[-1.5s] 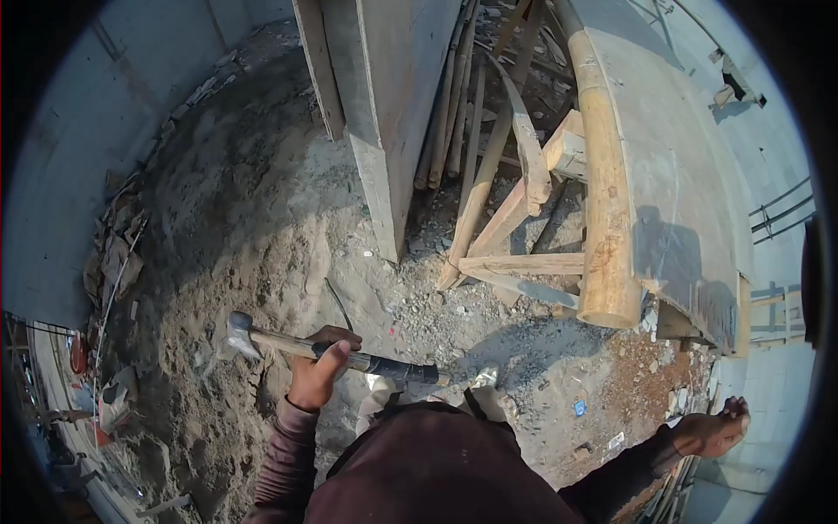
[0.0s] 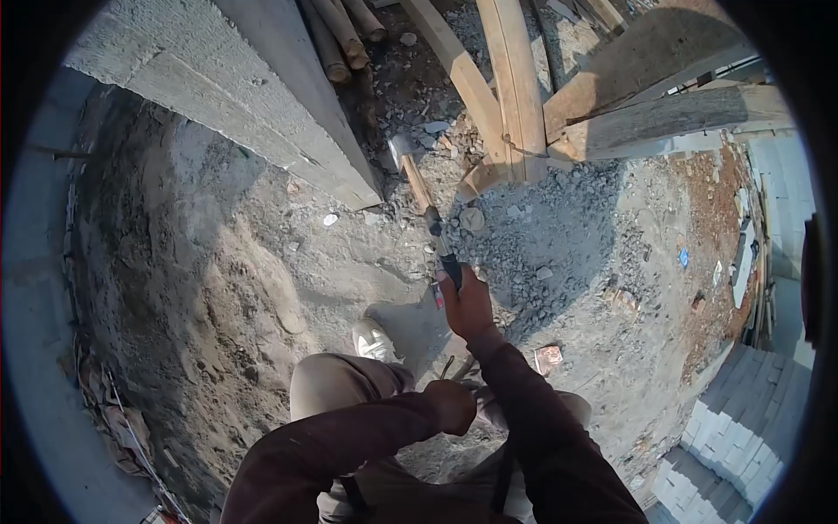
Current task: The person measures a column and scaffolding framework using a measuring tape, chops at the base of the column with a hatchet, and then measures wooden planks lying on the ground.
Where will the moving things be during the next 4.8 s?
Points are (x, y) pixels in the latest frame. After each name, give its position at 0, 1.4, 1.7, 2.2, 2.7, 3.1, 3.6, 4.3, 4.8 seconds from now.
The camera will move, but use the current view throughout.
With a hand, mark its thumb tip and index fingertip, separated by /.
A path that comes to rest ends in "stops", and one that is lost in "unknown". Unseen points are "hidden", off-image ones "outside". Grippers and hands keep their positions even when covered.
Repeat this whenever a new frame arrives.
hatchet with taped wooden handle: (428, 210) (469, 146) (405, 218) (422, 214) (410, 228) (436, 217) (422, 224) (438, 202) (432, 202)
left hand: (460, 425)/(454, 415) (448, 400)/(451, 386) (444, 398)/(446, 387) (442, 393)/(442, 385) (442, 388)/(442, 383) (439, 392)/(443, 384) (449, 388)/(451, 381) (446, 389)/(448, 379) (446, 381)/(442, 377)
right hand: (442, 277)/(454, 276) (413, 216)/(419, 213) (424, 258)/(437, 262) (428, 246)/(426, 267) (425, 254)/(419, 279) (438, 248)/(433, 265) (438, 255)/(453, 255) (446, 236)/(459, 247) (439, 232)/(450, 243)

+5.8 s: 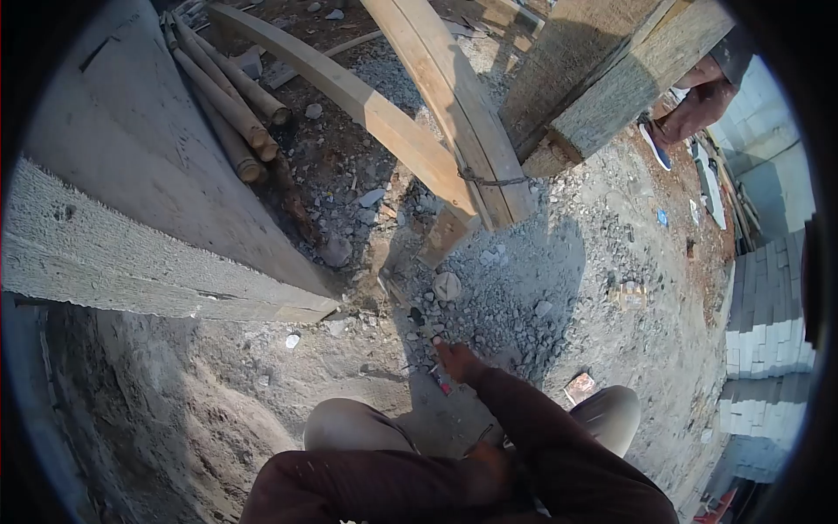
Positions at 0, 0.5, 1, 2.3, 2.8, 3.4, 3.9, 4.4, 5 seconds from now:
hatchet with taped wooden handle: (412, 312) (391, 313) (407, 288) (404, 244) (375, 252) (384, 282) (394, 288) (397, 304) (394, 312)
left hand: (505, 483)/(501, 471) (501, 478)/(495, 474) (499, 483)/(497, 475) (487, 483)/(479, 480) (486, 485)/(480, 483) (492, 482)/(483, 481) (496, 480)/(487, 476) (503, 480)/(494, 475) (502, 482)/(497, 471)
right hand: (436, 337)/(445, 366) (410, 339)/(418, 358) (414, 337)/(423, 358) (387, 319)/(392, 321) (380, 314)/(386, 318) (395, 328)/(403, 334) (407, 328)/(415, 348) (412, 340)/(422, 358) (413, 344)/(426, 362)

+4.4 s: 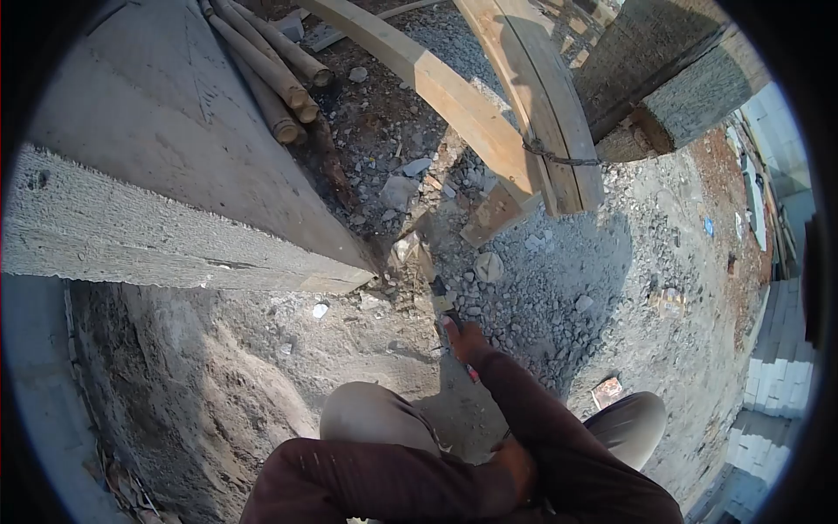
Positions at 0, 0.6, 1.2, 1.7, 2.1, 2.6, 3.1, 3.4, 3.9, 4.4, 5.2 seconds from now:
hatchet with taped wooden handle: (435, 282) (431, 289) (414, 279) (425, 225) (414, 266) (412, 262) (421, 289) (435, 263) (439, 260) (438, 261) (418, 268)
left hand: (519, 485)/(511, 478) (518, 487)/(514, 474) (512, 481)/(504, 478) (513, 482)/(505, 477) (503, 484)/(498, 479) (502, 481)/(492, 475) (507, 482)/(499, 477) (508, 486)/(502, 480) (503, 475)/(497, 470) (504, 477)/(497, 472) (505, 483)/(499, 476)
right hand: (446, 321)/(455, 341) (447, 326)/(457, 346) (432, 312)/(439, 342) (452, 291)/(449, 310) (439, 303)/(442, 328) (438, 296)/(446, 313) (449, 326)/(464, 329) (455, 314)/(472, 316) (460, 299)/(478, 301) (452, 305)/(470, 313) (445, 302)/(464, 303)

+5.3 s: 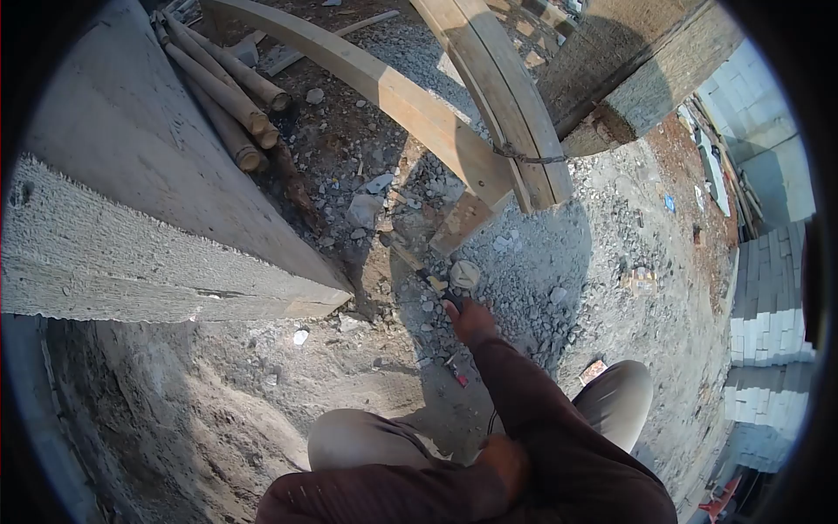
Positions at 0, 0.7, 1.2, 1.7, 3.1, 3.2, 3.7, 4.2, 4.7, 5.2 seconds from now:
hatchet with taped wooden handle: (420, 270) (409, 311) (406, 302) (413, 270) (402, 303) (432, 287) (397, 292) (406, 289) (417, 278) (394, 267)
left hand: (512, 471)/(504, 466) (523, 475)/(514, 471) (527, 473)/(516, 470) (524, 471)/(518, 466) (524, 469)/(516, 466) (528, 470)/(519, 467) (516, 471)/(508, 467) (522, 472)/(518, 465) (526, 470)/(519, 463) (524, 459)/(519, 452)
right hand: (446, 305)/(463, 311) (434, 337)/(442, 349) (428, 335)/(438, 347) (420, 315)/(429, 325) (419, 335)/(431, 342) (441, 329)/(452, 332) (414, 331)/(426, 330) (429, 326)/(437, 331) (427, 326)/(436, 331) (419, 307)/(431, 312)

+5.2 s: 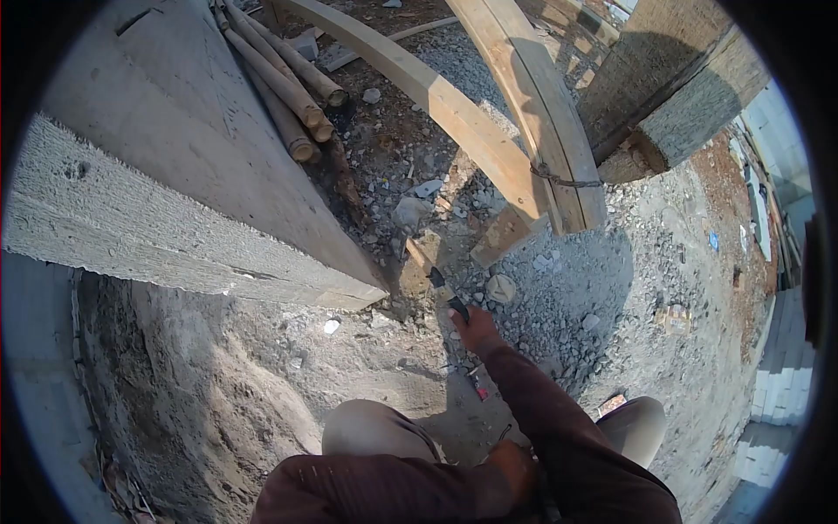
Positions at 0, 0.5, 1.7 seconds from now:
hatchet with taped wooden handle: (432, 272) (415, 285) (423, 270)

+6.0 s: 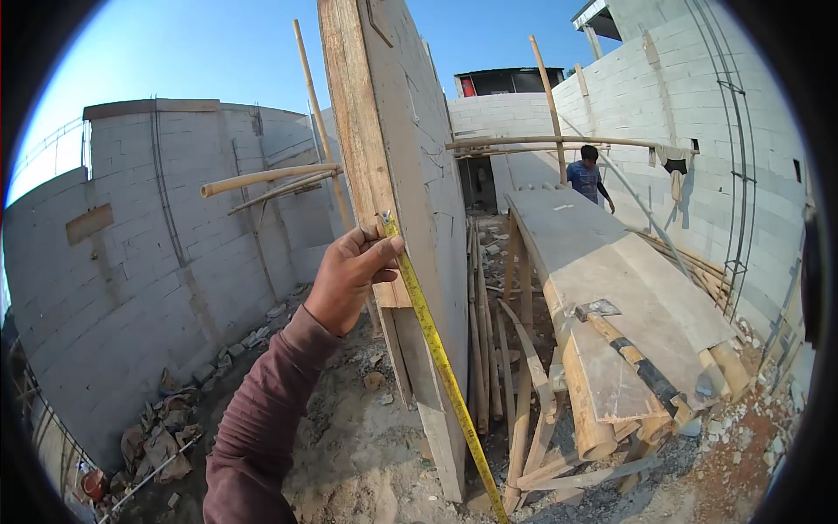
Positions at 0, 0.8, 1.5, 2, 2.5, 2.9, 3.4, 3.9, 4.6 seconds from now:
yellow measuring tape: hidden hidden hidden (420, 204) (437, 292) (444, 372) (438, 388) (490, 520) outside

